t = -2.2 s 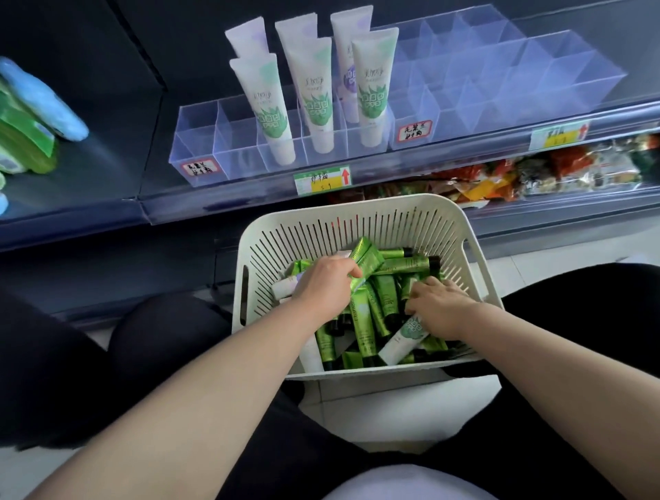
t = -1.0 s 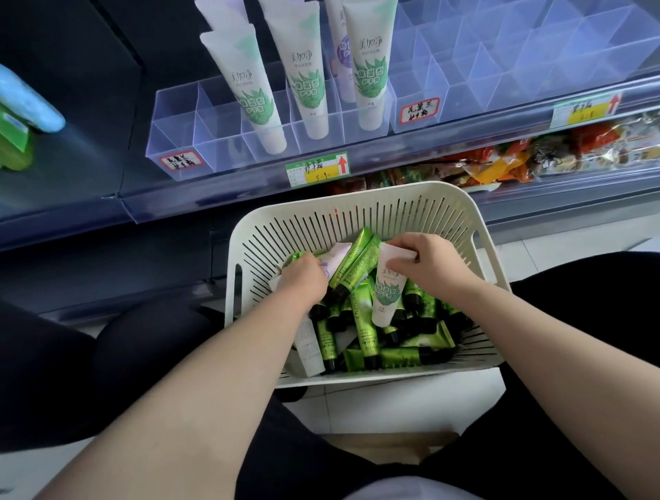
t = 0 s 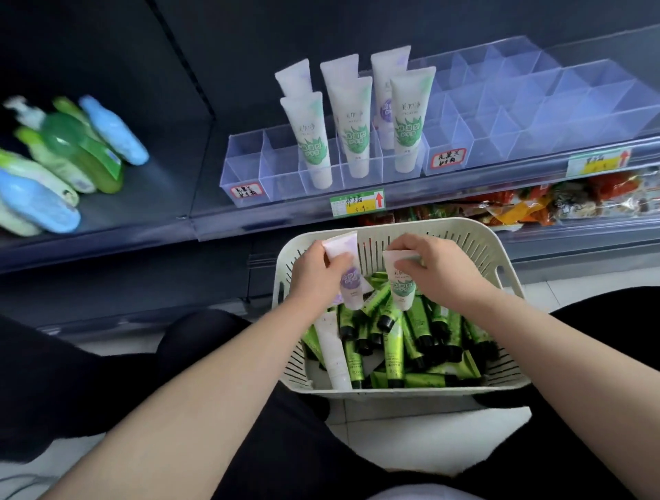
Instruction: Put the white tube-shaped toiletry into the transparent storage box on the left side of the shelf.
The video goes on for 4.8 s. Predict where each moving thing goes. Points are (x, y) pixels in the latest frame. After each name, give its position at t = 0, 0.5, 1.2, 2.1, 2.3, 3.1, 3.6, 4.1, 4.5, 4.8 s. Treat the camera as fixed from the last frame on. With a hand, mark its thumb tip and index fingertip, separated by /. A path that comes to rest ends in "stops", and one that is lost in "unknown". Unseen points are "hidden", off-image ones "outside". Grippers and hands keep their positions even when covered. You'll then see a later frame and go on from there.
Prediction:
white tube with green leaf print: (401, 278) (333, 188) (342, 166) (248, 120) (257, 137) (262, 146) stops
white tube with purple print: (346, 270) (244, 129) (278, 122) hidden hidden (268, 109) stops
left hand: (347, 252)/(338, 254) (222, 95)/(213, 82) (252, 91)/(263, 80) (209, 140)/(219, 121) (212, 146)/(225, 128) (269, 194)/(283, 185) (326, 305)/(335, 300) (337, 324)/(326, 299) (336, 314)/(336, 315) (331, 319)/(331, 317)
right hand: (403, 261)/(388, 250) (333, 153)/(313, 145) (346, 126)/(327, 119) (249, 78)/(238, 69) (257, 98)/(246, 89) (319, 203)/(306, 192) (375, 314)/(359, 301) (384, 321)/(365, 309) (369, 317)/(358, 307) (357, 320)/(355, 307)

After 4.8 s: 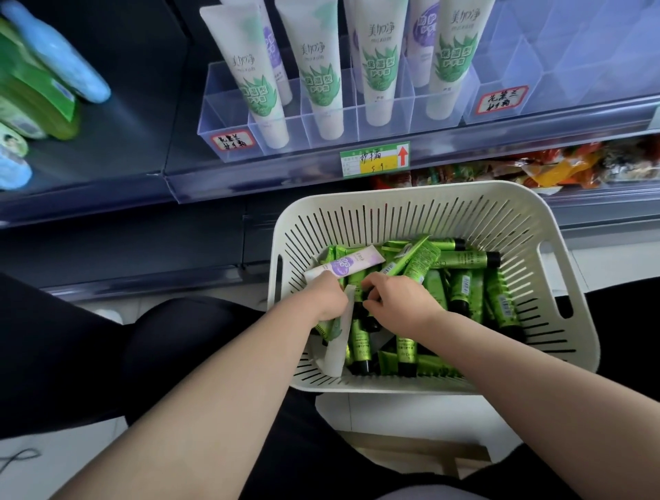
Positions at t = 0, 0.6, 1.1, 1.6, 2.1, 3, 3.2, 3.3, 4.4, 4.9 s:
white tube with green leaf print: (338, 332) (399, 295) (391, 309) (380, 259) (231, 146) (246, 44) (213, 28) (178, 12) (45, 11) outside
white tube with purple print: (344, 265) (359, 261) (344, 295) (334, 225) (62, 39) outside outside stops
left hand: (337, 295)/(336, 291) (346, 270)/(346, 255) (357, 286)/(353, 266) (332, 201)/(327, 197) (90, 15)/(94, 9) (164, 4)/outside (144, 4)/outside (139, 11)/outside (131, 80)/(155, 51) (258, 134)/(280, 75)
right hand: (367, 299)/(365, 283) (402, 259)/(399, 260) (394, 275)/(394, 277) (379, 206)/(378, 202) (274, 59)/(268, 62) (294, 31)/(288, 35) (276, 19)/(269, 26) (259, 3)/(252, 9) outside (394, 155)/(387, 107)

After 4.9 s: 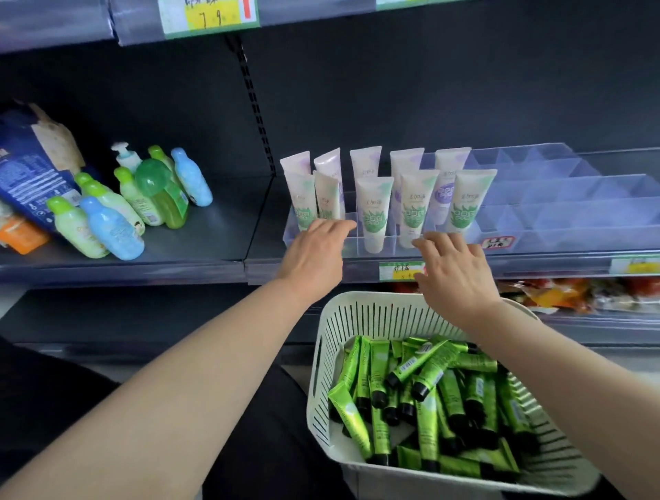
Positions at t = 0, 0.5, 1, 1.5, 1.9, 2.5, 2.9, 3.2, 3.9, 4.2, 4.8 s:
transparent divided storage box: (379, 229) (381, 228) (375, 230) (354, 226) (356, 227) (356, 225) (339, 225) (325, 225) (291, 224) (288, 226) (285, 225)
left hand: (330, 246)/(350, 214) (362, 271)/(378, 230) (349, 268)/(365, 225) (330, 261)/(342, 223) (325, 260)/(340, 226) (320, 263)/(332, 230) (307, 261)/(316, 232) (294, 261)/(302, 233) (270, 268)/(268, 234) (304, 255)/(306, 224) (472, 241)/(494, 207)
right hand: (422, 271)/(418, 239) (440, 271)/(447, 229) (426, 274)/(435, 229) (399, 270)/(403, 231) (431, 264)/(428, 234) (421, 260)/(425, 231) (402, 259)/(407, 229) (385, 258)/(391, 231) (346, 256)/(348, 227) (364, 260)/(363, 226) (540, 254)/(553, 212)

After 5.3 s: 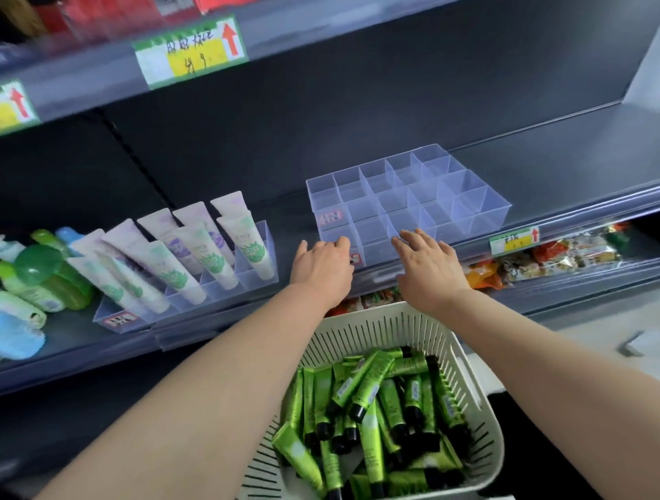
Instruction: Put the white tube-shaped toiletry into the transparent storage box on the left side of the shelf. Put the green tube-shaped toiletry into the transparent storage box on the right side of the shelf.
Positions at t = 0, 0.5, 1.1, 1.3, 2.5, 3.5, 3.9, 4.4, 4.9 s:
transparent divided storage box: (415, 219) (362, 232) (361, 239) stops
green tube with black cap: (352, 382) (352, 382) (352, 382) (352, 382) (361, 372) (378, 166) (398, 166) (403, 177) (403, 177)
green tube with black cap: (370, 385) (370, 385) (370, 385) (370, 385) (384, 366) (424, 204) (430, 163) (424, 171) (415, 187)
left hand: (349, 259)/(342, 250) (298, 279)/(298, 262) (307, 361)/(319, 348) (311, 384)/(319, 373) (351, 380)/(349, 364) (378, 160)/(368, 164) (394, 153)/(388, 160) (391, 159)/(403, 145) (381, 160)/(382, 140)
right hand: (402, 272)/(394, 230) (363, 273)/(358, 236) (389, 365)/(375, 345) (397, 390)/(363, 370) (381, 366)/(389, 378) (426, 163)/(422, 162) (440, 125)/(434, 127) (429, 135)/(422, 135) (419, 154)/(413, 152)

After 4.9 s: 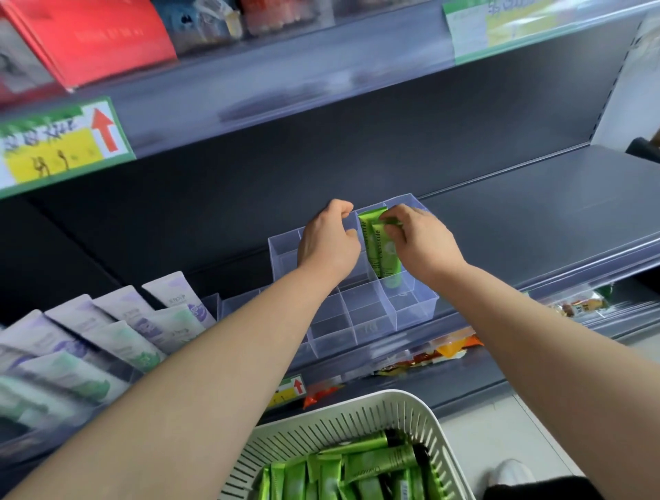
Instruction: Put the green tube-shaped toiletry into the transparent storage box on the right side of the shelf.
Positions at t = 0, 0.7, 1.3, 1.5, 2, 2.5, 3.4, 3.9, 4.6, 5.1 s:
green tube with black cap: hidden hidden hidden hidden outside outside (332, 410) (382, 246) (389, 270) (390, 265)
green tube with black cap: outside outside outside outside outside outside (387, 442) (446, 290) (416, 269) (416, 270)
left hand: (347, 227)/(348, 203) (312, 300)/(337, 277) (300, 468)/(316, 449) (288, 495)/(297, 478) outside/(288, 489) outside/(278, 493) (336, 410)/(327, 389) (372, 237)/(382, 220) (360, 245)/(373, 226) (350, 268)/(372, 252)
right hand: (390, 221)/(384, 216) (387, 302)/(384, 285) (370, 470)/(358, 458) outside/(357, 484) outside/(339, 483) (342, 495)/(337, 474) (390, 408)/(383, 390) (452, 256)/(438, 240) (419, 239)/(410, 225) (416, 254)/(405, 234)

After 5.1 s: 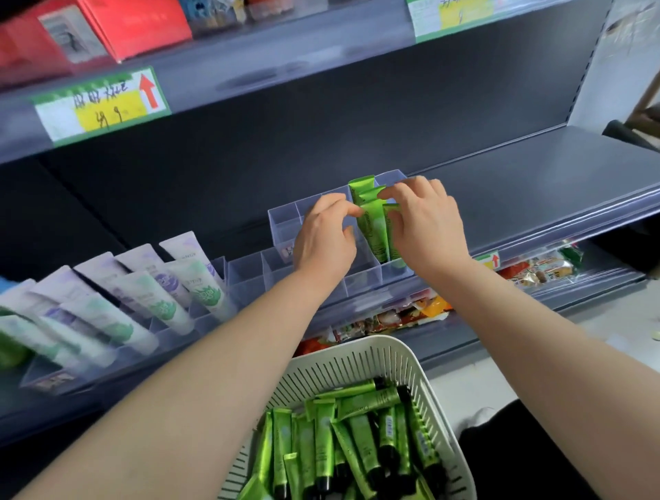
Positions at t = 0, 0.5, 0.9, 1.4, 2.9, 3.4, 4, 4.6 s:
green tube with black cap: (324, 441) (324, 441) (324, 441) (325, 441) (303, 241) (331, 208) (328, 219) (328, 219)
green tube with black cap: (372, 402) (372, 402) (372, 402) (351, 387) (365, 294) (376, 281) (351, 250) (331, 210)
left hand: (340, 224)/(359, 210) (294, 362)/(314, 356) (302, 436)/(306, 424) (319, 420)/(311, 415) (285, 224)/(290, 214) (316, 186)/(322, 179) (296, 218)/(304, 202) (296, 250)/(311, 244)
right hand: (396, 210)/(387, 194) (359, 373)/(341, 356) (368, 413)/(360, 395) (359, 389)/(363, 379) (369, 266)/(363, 255) (378, 256)/(369, 242) (359, 219)/(350, 204) (337, 184)/(333, 169)

